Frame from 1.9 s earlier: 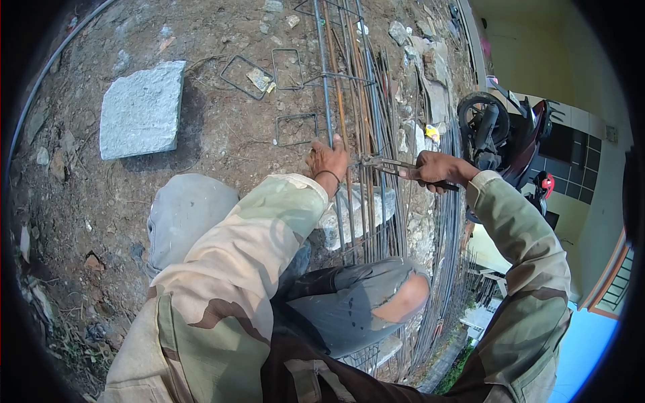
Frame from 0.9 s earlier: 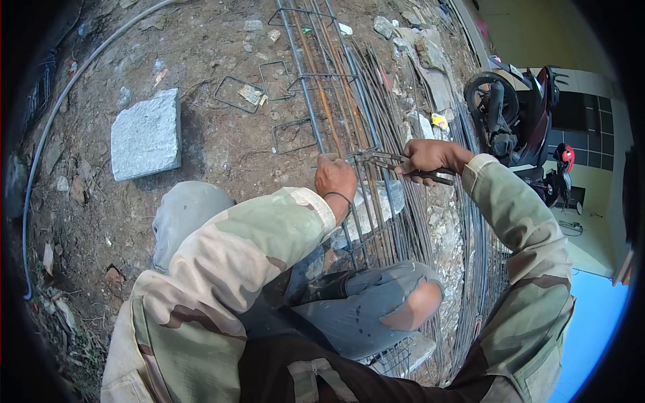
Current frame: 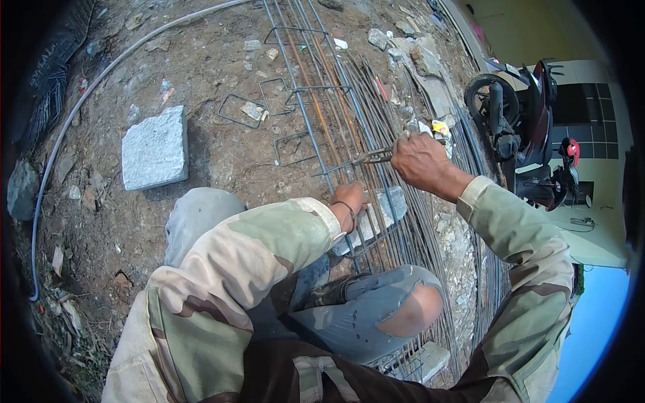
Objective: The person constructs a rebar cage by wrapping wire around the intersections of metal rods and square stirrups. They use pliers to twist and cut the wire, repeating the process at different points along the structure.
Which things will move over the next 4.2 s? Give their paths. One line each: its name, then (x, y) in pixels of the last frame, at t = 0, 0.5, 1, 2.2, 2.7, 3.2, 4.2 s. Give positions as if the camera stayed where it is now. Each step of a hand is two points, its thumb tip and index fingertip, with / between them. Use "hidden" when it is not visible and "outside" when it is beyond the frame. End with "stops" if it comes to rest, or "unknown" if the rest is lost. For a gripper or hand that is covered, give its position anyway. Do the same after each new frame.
metal pliers: (388, 154) (392, 176) (391, 177) hidden hidden hidden hidden
thin tie wire: hidden hidden hidden hidden (460, 151) (431, 132) (410, 134)
left hand: (355, 181)/(360, 190) (347, 182)/(352, 185) (357, 172)/(360, 174) (393, 167)/(397, 171) (457, 135)/(462, 127) (445, 116)/(443, 105) (403, 111)/(401, 106)
right hand: (401, 159)/(408, 157) (388, 184)/(412, 194) (390, 188)/(410, 188) (389, 240)/(387, 242) (461, 166)/(458, 159) (429, 151)/(420, 148) (426, 155)/(428, 154)

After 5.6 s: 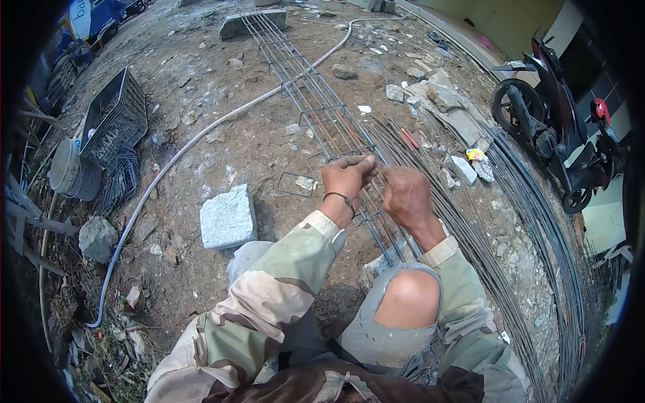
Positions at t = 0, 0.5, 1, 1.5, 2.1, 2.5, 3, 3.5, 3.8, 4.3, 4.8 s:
thin tie wire: (378, 166) (370, 162) (374, 164) (372, 157) (367, 154) (356, 161) (344, 180) (358, 176) (366, 173) (361, 172) (371, 171)
left hand: (371, 157)/(371, 159) (358, 147)/(360, 140) (343, 139)/(356, 131) (364, 142)/(360, 139) (352, 135)/(346, 130) (339, 138)/(339, 138) (329, 152)/(331, 153) (337, 159)/(340, 159) (359, 153)/(357, 152) (352, 154)/(350, 156) (366, 164)/(371, 166)
right hand: (385, 177)/(386, 173) (386, 169)/(375, 176) (378, 171)/(373, 178) (379, 164)/(376, 170) (372, 162)/(371, 165) (364, 169)/(361, 174) (350, 193)/(348, 192) (362, 183)/(361, 185) (371, 179)/(370, 183) (366, 180)/(366, 180) (371, 172)/(370, 175)

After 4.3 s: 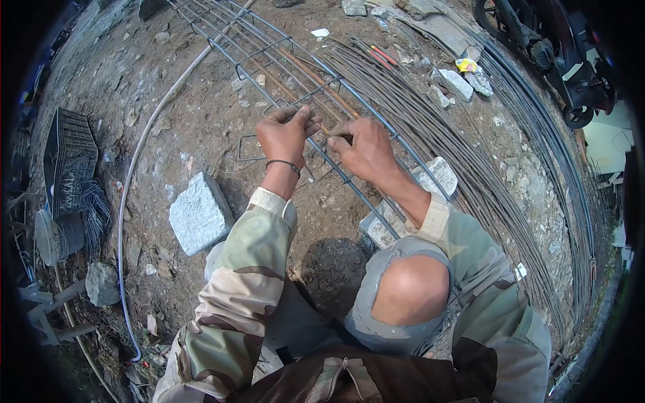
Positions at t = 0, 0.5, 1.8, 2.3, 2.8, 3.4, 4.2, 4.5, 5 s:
thin tie wire: (324, 129) (337, 125) (290, 83) (314, 72) (306, 86) (296, 81) (312, 89) (313, 86) (308, 95)
left hand: (305, 106)/(304, 108) (327, 118)/(337, 116) (288, 85)/(286, 78) (285, 86)/(283, 85) (285, 91)/(282, 92) (285, 88)/(285, 84) (304, 93)/(302, 91) stops
right hand: (332, 140)/(334, 139) (337, 126)/(337, 129) (290, 76)/(292, 82) (337, 58)/(339, 66) (324, 76)/(326, 76) (312, 78)/(307, 76) (319, 78)/(321, 78) (317, 78)/(321, 78) (313, 115)/(315, 110)

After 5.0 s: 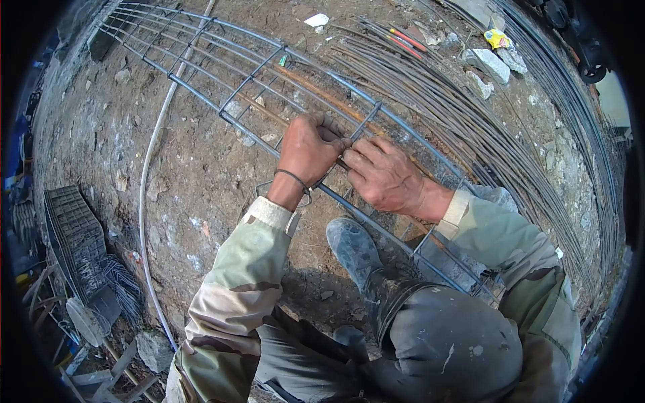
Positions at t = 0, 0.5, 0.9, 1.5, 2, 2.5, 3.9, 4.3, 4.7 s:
thin tie wire: (344, 148) (352, 147) (349, 144) (346, 145) (351, 138) (353, 134) (344, 142) stops
left hand: (343, 143)/(334, 140) (343, 150)/(337, 142) (342, 148)/(337, 140) (340, 149)/(338, 142) (341, 130)/(344, 122) (346, 132)/(354, 116) (336, 149)/(334, 138) stops
right hand: (361, 183)/(361, 173) (372, 162)/(372, 149) (359, 154)/(358, 143) (362, 144)/(357, 135) (369, 152)/(375, 130) (347, 186)/(365, 142) (366, 137)/(353, 131) (368, 149)/(360, 141) (361, 147)/(363, 139)

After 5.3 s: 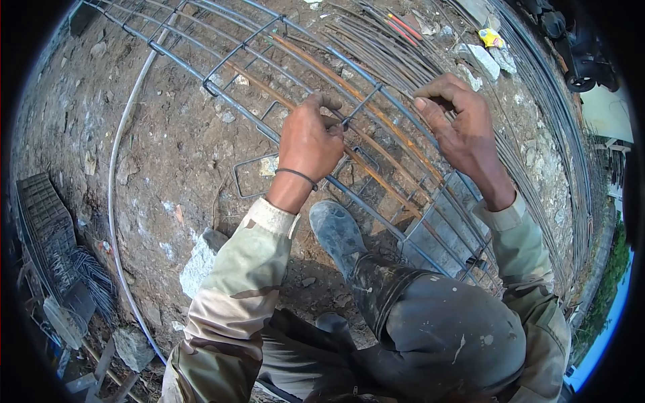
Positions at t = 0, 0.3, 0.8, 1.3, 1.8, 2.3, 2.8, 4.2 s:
thin tie wire: (375, 109) (361, 126) (344, 123) (347, 125) (346, 121) (345, 122) (337, 111) (377, 130)
left hand: (335, 129)/(335, 113) (340, 129)/(340, 119) (335, 128)/(336, 119) (335, 119)/(332, 121) (324, 123)/(321, 119) (327, 124)/(325, 118) (328, 121)/(323, 116) (349, 145)/(344, 108)
right hand: (415, 113)/(413, 106) (388, 134)/(384, 125) (354, 111)/(357, 107) (364, 126)/(361, 111) (364, 121)/(366, 120) (371, 117)/(369, 114) (358, 100)/(354, 100) (441, 98)/(437, 92)

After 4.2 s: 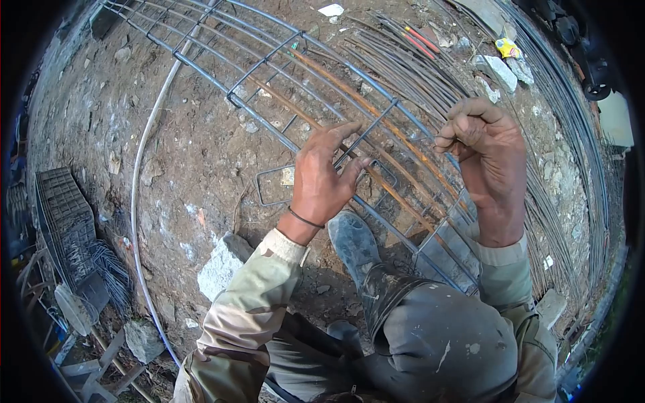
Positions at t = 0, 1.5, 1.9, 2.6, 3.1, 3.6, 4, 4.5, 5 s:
thin tie wire: (388, 147) (353, 148) (352, 145) (359, 136) (360, 134) (355, 133) (348, 131) (365, 138) (364, 135)
left hand: (364, 161)/(359, 125) (351, 125)/(353, 129) (348, 123)/(353, 125) (356, 118)/(357, 122) (353, 123)/(355, 125) (354, 124)/(355, 129) (355, 121)/(352, 129) (356, 123)/(355, 127) (355, 127)/(355, 129)
right hand: (448, 117)/(445, 111) (361, 169)/(357, 154) (367, 164)/(360, 148) (371, 138)/(375, 136) (382, 128)/(379, 113) (372, 136)/(367, 127) (364, 137)/(370, 134) (381, 142)/(381, 137) (385, 142)/(382, 135)

